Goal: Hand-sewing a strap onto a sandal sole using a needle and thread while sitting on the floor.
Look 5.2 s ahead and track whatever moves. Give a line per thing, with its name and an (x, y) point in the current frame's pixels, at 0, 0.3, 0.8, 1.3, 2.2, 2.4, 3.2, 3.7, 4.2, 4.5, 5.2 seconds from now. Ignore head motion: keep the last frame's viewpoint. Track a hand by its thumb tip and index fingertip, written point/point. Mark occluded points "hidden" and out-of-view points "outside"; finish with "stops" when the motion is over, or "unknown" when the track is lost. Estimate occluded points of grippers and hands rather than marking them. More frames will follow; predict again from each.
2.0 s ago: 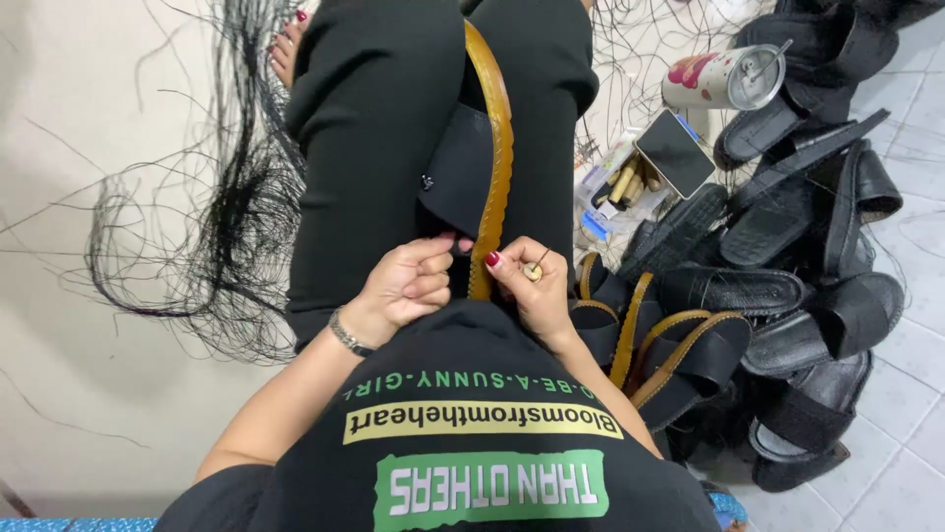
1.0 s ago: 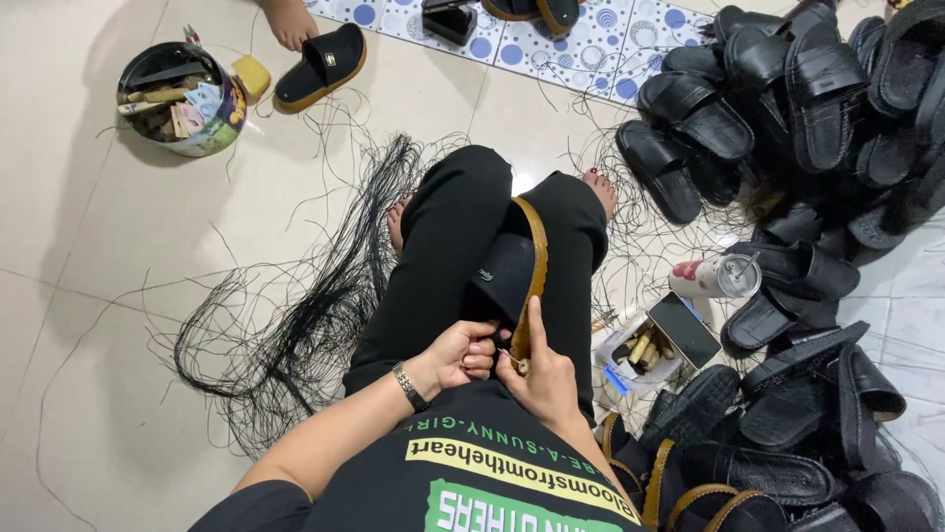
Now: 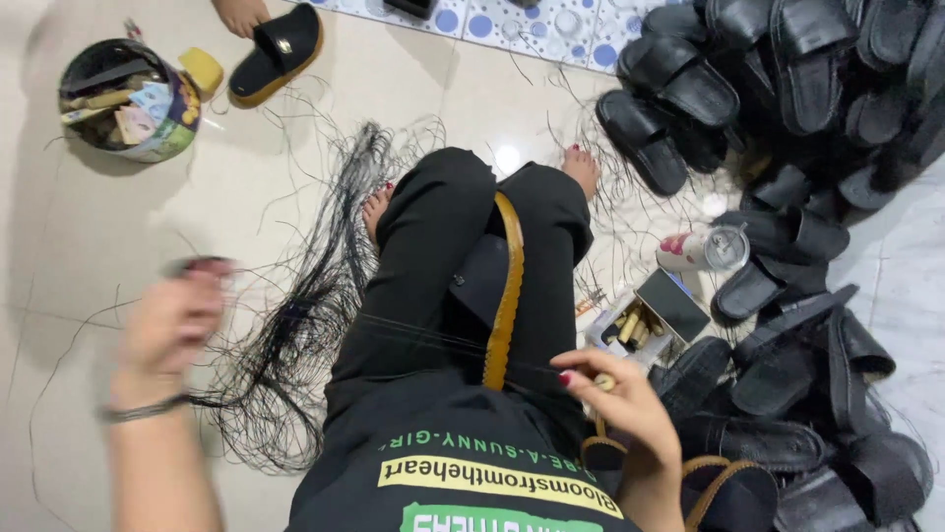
black slide sandal with tan sole: (493, 288) (493, 288) (493, 288) (493, 288) (507, 276) (507, 273) stops
wooden-handled sewing awl: (602, 381) (643, 356) (542, 351) (543, 351) (538, 348) (540, 351) (522, 350) (518, 351) (557, 372) stops
black sewing thread strand: (399, 328) (289, 327) (484, 345) (484, 335) (484, 335) (484, 335) (481, 342) (483, 344) (488, 348) (489, 345) (489, 341)
left hand: (216, 304)/(229, 271) (56, 266)/(70, 264) (469, 386)/(433, 374) (475, 377)/(478, 292) (504, 386)/(505, 291) (503, 383)/(503, 292) (480, 362)/(446, 375) (473, 359)/(475, 347) (484, 365)/(462, 365) stops
right hand: (568, 382)/(558, 367) (625, 361)/(645, 327) (555, 368)/(529, 335) (550, 365)/(519, 334) (548, 363)/(520, 338) (542, 363)/(514, 345) (534, 364)/(522, 351) (532, 360)/(524, 348) (533, 379)/(525, 364) (520, 369)/(519, 367) (519, 376)/(519, 381)

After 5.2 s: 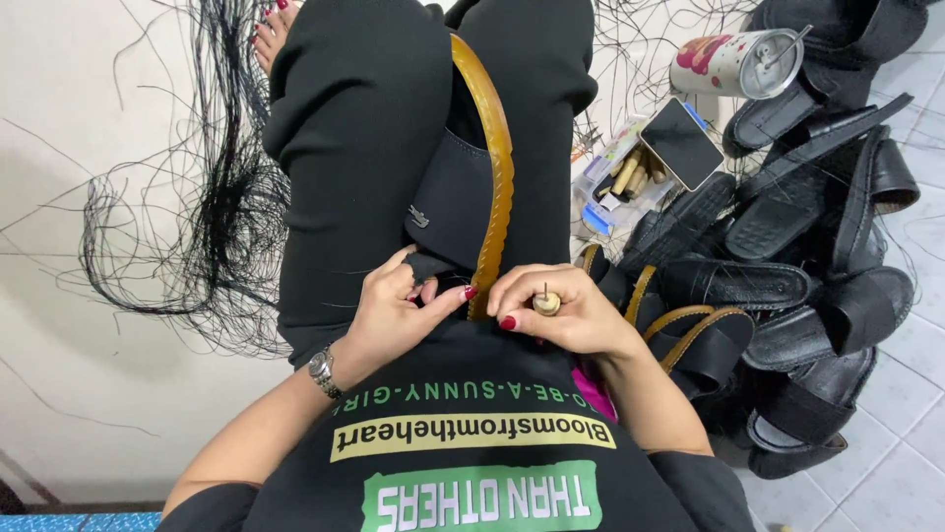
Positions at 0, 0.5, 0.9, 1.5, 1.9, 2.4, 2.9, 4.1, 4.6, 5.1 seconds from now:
wooden-handled sewing awl: (546, 301) (584, 300) (717, 296) (589, 291) (530, 284) (488, 381) (529, 281) (525, 263) (509, 275) (500, 268)
black sewing thread strand: (459, 284) (460, 281) (422, 270) (460, 278) (463, 266) (456, 314) (435, 270) hidden (452, 282) (468, 269)
left hand: (465, 292)/(427, 305) (437, 281)/(430, 287) (331, 262)/(302, 272) (436, 304)/(406, 315) (436, 253)/(410, 271) (397, 287)/(401, 309) (133, 239)/(62, 268) (477, 275)/(464, 195) (447, 306)/(421, 307) (461, 289)/(460, 279)
right hand: (501, 319)/(502, 325) (563, 313)/(546, 313) (696, 238)/(745, 251) (562, 288)/(570, 245) (482, 281)/(489, 285) (482, 381)/(464, 363) (529, 294)/(494, 258) (530, 287)/(500, 245) (522, 286)/(515, 267) (529, 278)/(510, 268)

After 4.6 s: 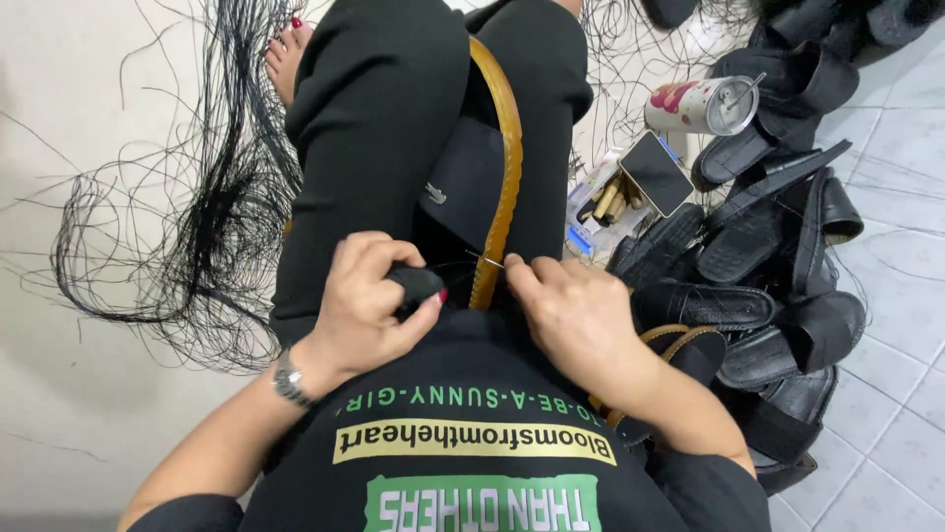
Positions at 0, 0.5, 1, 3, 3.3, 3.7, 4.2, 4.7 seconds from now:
wooden-handled sewing awl: (508, 266) (501, 258) (551, 291) hidden (599, 279) (536, 282) (497, 360) (542, 265)
black sewing thread strand: (456, 266) (467, 261) (474, 272) (426, 252) (471, 266) (462, 256) (450, 284) (410, 257)
left hand: (447, 292)/(421, 293) (458, 280)/(457, 272) (458, 276)/(430, 285) (264, 211)/(269, 182) (459, 275)/(420, 292) (447, 249)/(416, 261) (358, 301)/(378, 299) (231, 228)/(134, 213)
right hand: (521, 276)/(513, 259) (528, 269)/(510, 259) (508, 306)/(502, 305) unknown

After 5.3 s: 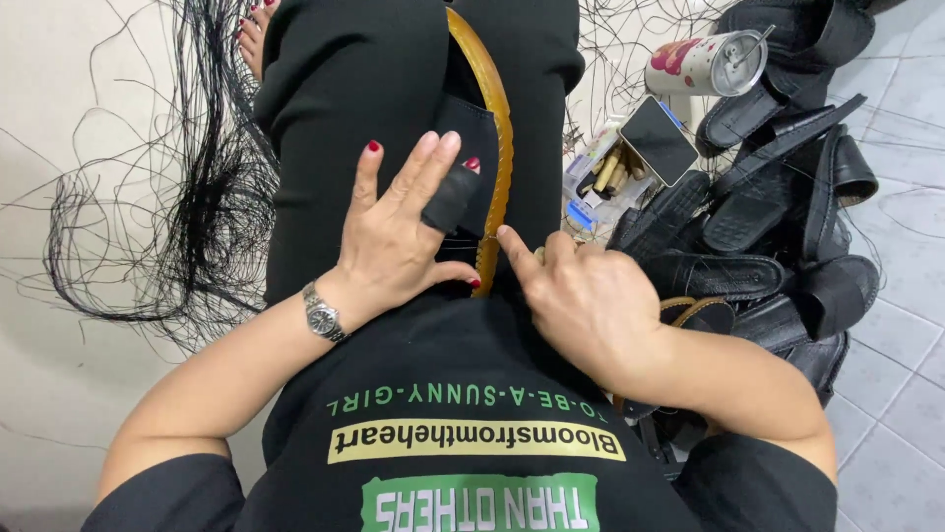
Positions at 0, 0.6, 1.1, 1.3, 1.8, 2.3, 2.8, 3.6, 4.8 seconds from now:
wooden-handled sewing awl: (534, 253) (523, 245) (512, 238) (499, 245) (500, 239) (569, 276) (587, 251) (570, 279) (536, 249)
black sewing thread strand: (461, 244) (456, 247) (453, 249) (452, 249) (460, 241) (471, 249) (507, 238) (436, 246) (456, 246)
left hand: (483, 268)/(472, 165) (472, 259)/(438, 215) (467, 265)/(440, 180) (440, 262)/(401, 256) (442, 266)/(448, 250) (454, 257)/(452, 250) (477, 244)/(429, 253) (400, 264)/(401, 256) (426, 307)/(421, 311)
right hand: (546, 271)/(516, 218) (529, 270)/(496, 223) (508, 259)/(484, 221) (513, 254)/(506, 230) (512, 246)/(503, 234) (565, 294)/(540, 244) (531, 241)/(535, 215) (531, 288)/(516, 293) (490, 249)/(497, 250)

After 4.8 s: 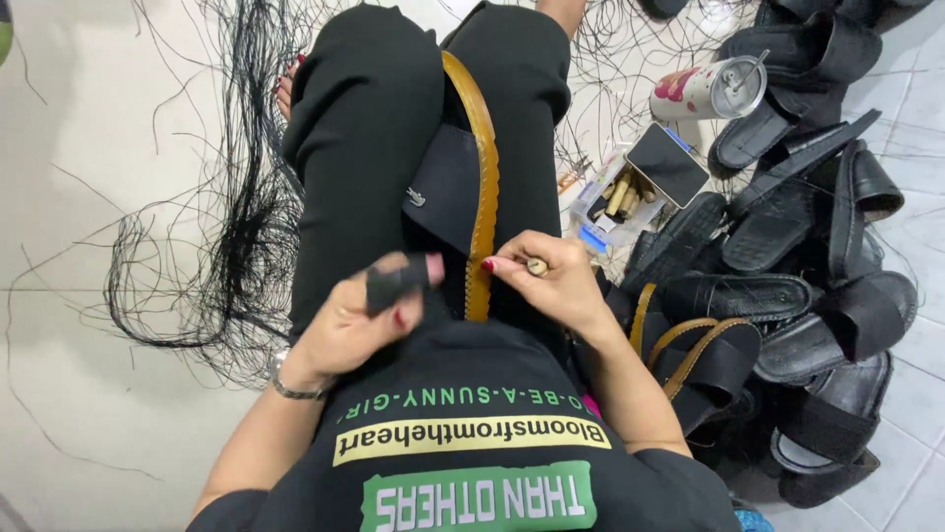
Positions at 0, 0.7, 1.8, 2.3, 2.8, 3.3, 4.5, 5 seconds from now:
black slide sandal with tan sole: (459, 186) (464, 151) (483, 156) (462, 189) (475, 200) (488, 192) (473, 170) (487, 175)
wooden-handled sewing awl: (534, 266) (513, 252) (575, 238) (514, 281) (566, 273) (618, 264) (528, 261) (532, 257)
black sewing thread strand: (458, 265) hidden (384, 215) hidden hidden hidden hidden hidden
left hand: (427, 318)/(423, 323) (462, 298)/(423, 317) (461, 294)/(436, 257) (435, 267)/(418, 210) (439, 225)/(437, 174) (450, 203)/(435, 210) (469, 208)/(455, 239) (474, 196)/(450, 236)
right hand: (491, 267)/(497, 268) (481, 256)/(508, 197) (532, 233)/(572, 151) (502, 281)/(507, 227) (557, 260)/(558, 258) (602, 264)/(584, 234) (542, 271)/(506, 235) (542, 271)/(511, 249)

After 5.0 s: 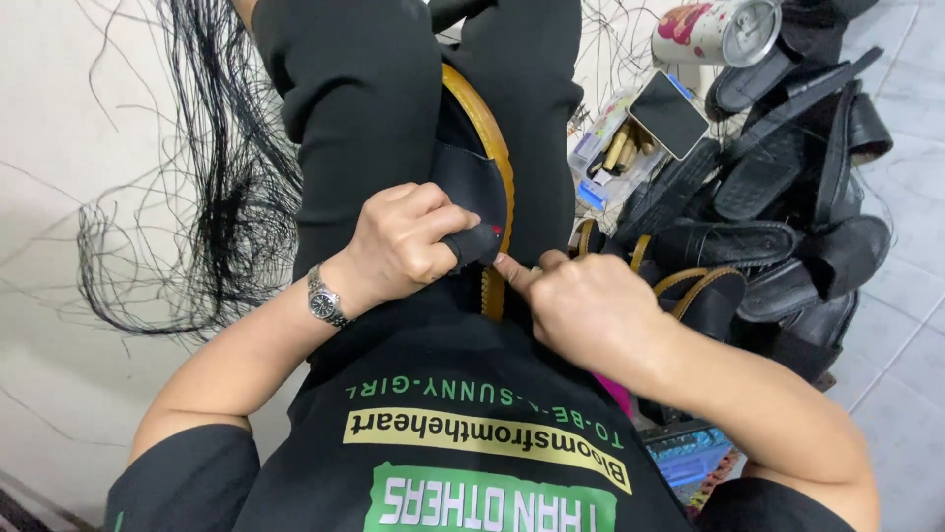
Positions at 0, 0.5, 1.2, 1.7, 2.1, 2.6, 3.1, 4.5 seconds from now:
black slide sandal with tan sole: (477, 189) (471, 209) (479, 215) (477, 207) (471, 204) (463, 218) stops
wooden-handled sewing awl: (529, 272) (521, 282) (526, 268) (524, 266) (524, 267) (503, 282) (500, 277) (557, 331)
left hand: (462, 216)/(435, 256) (462, 215)/(434, 260) (452, 215)/(441, 253) (450, 212)/(440, 251) (460, 226)/(439, 248) (401, 335)/(392, 332) (396, 351)/(401, 338) (412, 295)/(403, 267)
right hand: (541, 289)/(505, 260) (529, 288)/(502, 260) (530, 282)/(514, 265) (534, 290)/(512, 265) (521, 288)/(504, 263) (522, 294)/(512, 272) (526, 293)/(512, 272) (518, 337)/(523, 298)

